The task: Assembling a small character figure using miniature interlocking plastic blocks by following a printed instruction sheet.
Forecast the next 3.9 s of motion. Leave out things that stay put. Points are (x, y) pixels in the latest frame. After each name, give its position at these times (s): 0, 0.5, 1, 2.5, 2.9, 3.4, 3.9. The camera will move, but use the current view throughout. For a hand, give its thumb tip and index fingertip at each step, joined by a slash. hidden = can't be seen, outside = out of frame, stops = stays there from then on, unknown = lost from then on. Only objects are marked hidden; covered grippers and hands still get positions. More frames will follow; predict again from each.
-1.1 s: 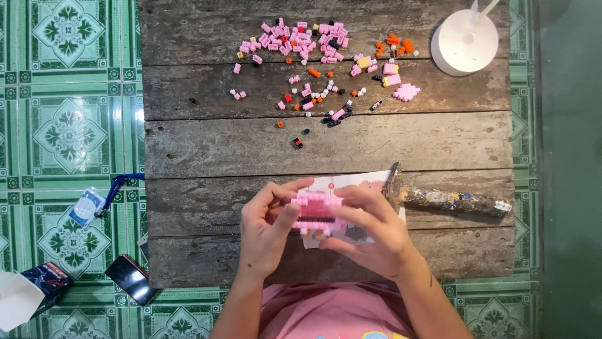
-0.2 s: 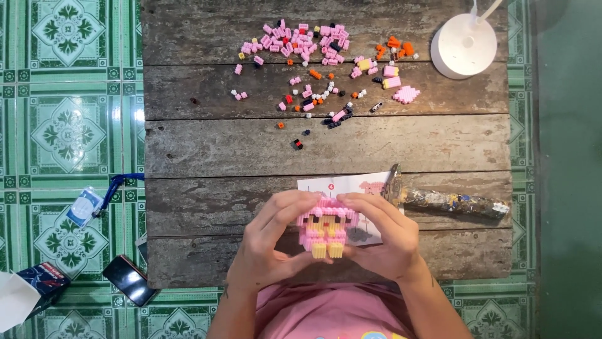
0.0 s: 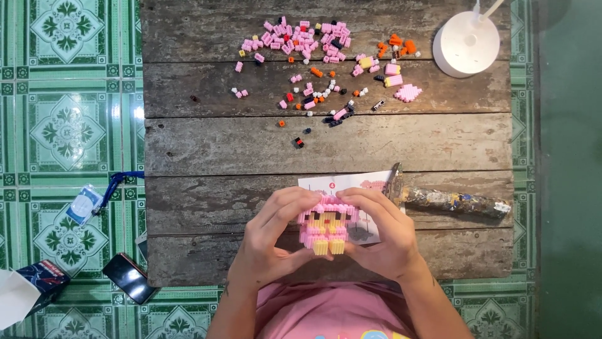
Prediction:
pink block character figure: (327, 224) (328, 225) (325, 212) (258, 183) stops
printed instruction sheet: (352, 206) (352, 206) (352, 206) (362, 228) (347, 219) (336, 195) (351, 196)
hammer with paint-stained handle: (442, 200) (442, 200) (442, 200) (483, 193) (483, 195) (478, 194) (471, 198)
left hand: (325, 252)/(317, 202) (320, 249)/(316, 206) (324, 232)/(313, 196) (393, 278)/(397, 245) (320, 217)/(301, 192) (326, 218)/(301, 200) (344, 222)/(340, 200)
right hand: (338, 242)/(345, 199) (334, 237)/(345, 202) (340, 220)/(345, 192) (463, 192)/(444, 180) (459, 194)/(451, 178) (455, 195)/(442, 180) (452, 197)/(430, 190)

